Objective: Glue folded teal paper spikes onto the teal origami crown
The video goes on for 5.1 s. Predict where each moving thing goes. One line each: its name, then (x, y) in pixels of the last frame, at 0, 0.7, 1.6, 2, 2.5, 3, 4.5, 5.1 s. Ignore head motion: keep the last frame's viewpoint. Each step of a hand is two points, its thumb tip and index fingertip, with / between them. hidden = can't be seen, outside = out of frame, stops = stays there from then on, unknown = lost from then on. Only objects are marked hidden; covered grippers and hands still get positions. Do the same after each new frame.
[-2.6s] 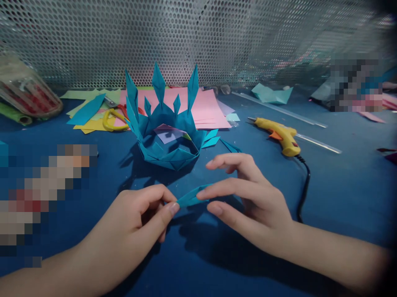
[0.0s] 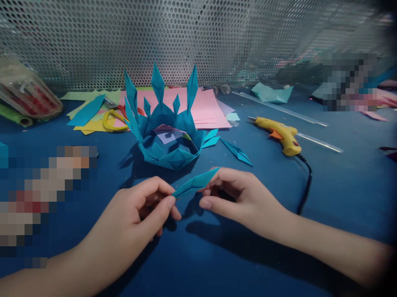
large folded teal paper spike: (195, 183) (194, 206) (189, 216) (189, 217) (175, 199) (161, 191) (165, 187) (161, 186)
left hand: (177, 198)/(176, 208) (190, 228)/(182, 247) (186, 226)/(175, 237) (189, 228)/(183, 239) (182, 205)/(178, 211) (177, 194)/(171, 181) (173, 186)/(169, 178) (172, 179)/(158, 184)
right hand: (192, 206)/(200, 200) (192, 227)/(199, 222) (192, 230)/(200, 232) (196, 235)/(206, 233) (185, 215)/(192, 212) (201, 185)/(211, 200) (301, 110)/(305, 131) (260, 140)/(287, 146)

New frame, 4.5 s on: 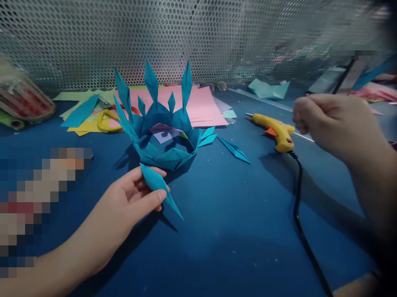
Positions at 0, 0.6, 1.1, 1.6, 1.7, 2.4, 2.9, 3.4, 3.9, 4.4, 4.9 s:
yellow hot glue gun: (275, 130) (273, 129) (315, 80) (246, 156) (239, 160) (234, 166) (239, 163) (242, 165) (244, 166) (240, 168) (235, 167)
left hand: (168, 187)/(164, 178) (167, 179)/(153, 185) (166, 179)/(156, 183) (168, 184)/(157, 183) (168, 184)/(156, 184) (166, 185)/(157, 183) (166, 184)/(155, 182) (166, 180)/(156, 180) (167, 182)/(157, 179) stops
right hand: (296, 106)/(300, 127) (256, 137)/(283, 143) (267, 111)/(288, 100) (231, 162)/(239, 157) (231, 163)/(235, 159) (226, 166)/(227, 163) (227, 165)/(231, 163) (231, 166)/(235, 164) (232, 167)/(239, 167) (229, 166)/(234, 168) (225, 167)/(228, 166)

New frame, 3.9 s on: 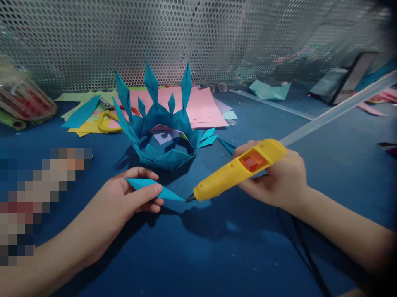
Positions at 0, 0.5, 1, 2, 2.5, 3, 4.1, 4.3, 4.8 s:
large folded teal paper spike: (155, 189) (156, 190) (157, 192) (159, 193) stops
yellow hot glue gun: (244, 168) (240, 170) (235, 169) (221, 166) (219, 163) (226, 163) (230, 166) (231, 164) (235, 166)
right hand: (233, 169)/(239, 169) (229, 168)/(234, 169) (225, 169)/(228, 168) (222, 174)/(225, 174) (223, 173)/(222, 172) (225, 171)/(230, 172) (226, 169)/(237, 179) (227, 168)/(238, 181) (226, 168)/(227, 170)

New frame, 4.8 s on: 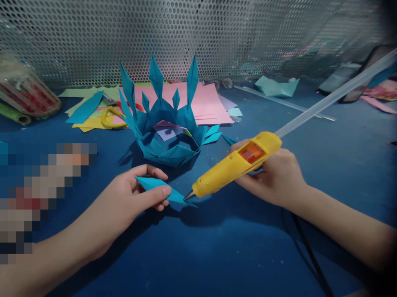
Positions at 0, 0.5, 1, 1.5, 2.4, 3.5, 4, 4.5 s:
large folded teal paper spike: (165, 191) (165, 190) (165, 190) (165, 190) (163, 188) (161, 180) stops
yellow hot glue gun: (241, 163) (246, 164) (249, 166) (260, 172) (281, 175) (288, 164) (294, 151) hidden
left hand: (174, 184)/(164, 180) (173, 185)/(164, 181) (174, 184)/(164, 180) (173, 182)/(163, 181) (174, 180)/(162, 179) (170, 172)/(160, 172) (170, 172)/(159, 173) (168, 178)/(159, 181)
right hand: (232, 164)/(232, 167) (231, 166)/(235, 164) (231, 167)/(234, 163) (231, 168)/(237, 169) (245, 173)/(248, 165) (239, 163)/(254, 162) (251, 150)/(268, 145) unknown

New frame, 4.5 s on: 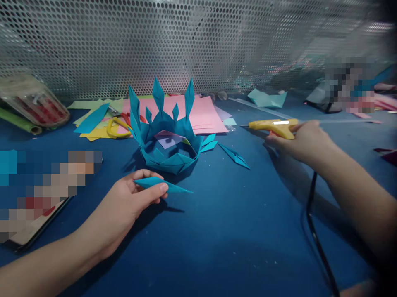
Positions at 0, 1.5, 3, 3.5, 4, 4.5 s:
large folded teal paper spike: (163, 186) (178, 132) (178, 138) stops
left hand: (170, 182)/(161, 186) (164, 199)/(184, 193) (175, 202)/(182, 182) (175, 202)/(183, 181) (176, 201)/(183, 180) (173, 200)/(183, 182)

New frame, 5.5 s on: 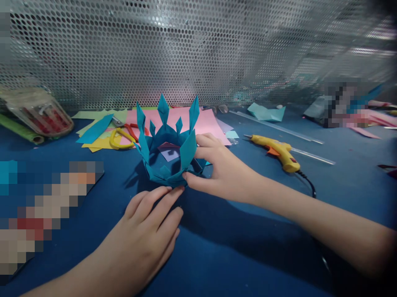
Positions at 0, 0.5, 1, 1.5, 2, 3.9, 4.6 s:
large folded teal paper spike: (187, 155) (189, 155) (188, 157) (188, 155) (158, 151) stops
left hand: (179, 223)/(183, 213) (179, 222)/(181, 213) (179, 224)/(181, 216) (175, 221)/(181, 215) (175, 220)/(182, 214) (168, 212)/(169, 187) (165, 209)/(161, 197)
right hand: (185, 175)/(185, 174) (185, 174)/(185, 171) (186, 172)/(182, 172) (187, 171)/(180, 172) (193, 174)/(188, 160) (243, 117)/(226, 105) (218, 157)/(213, 159)

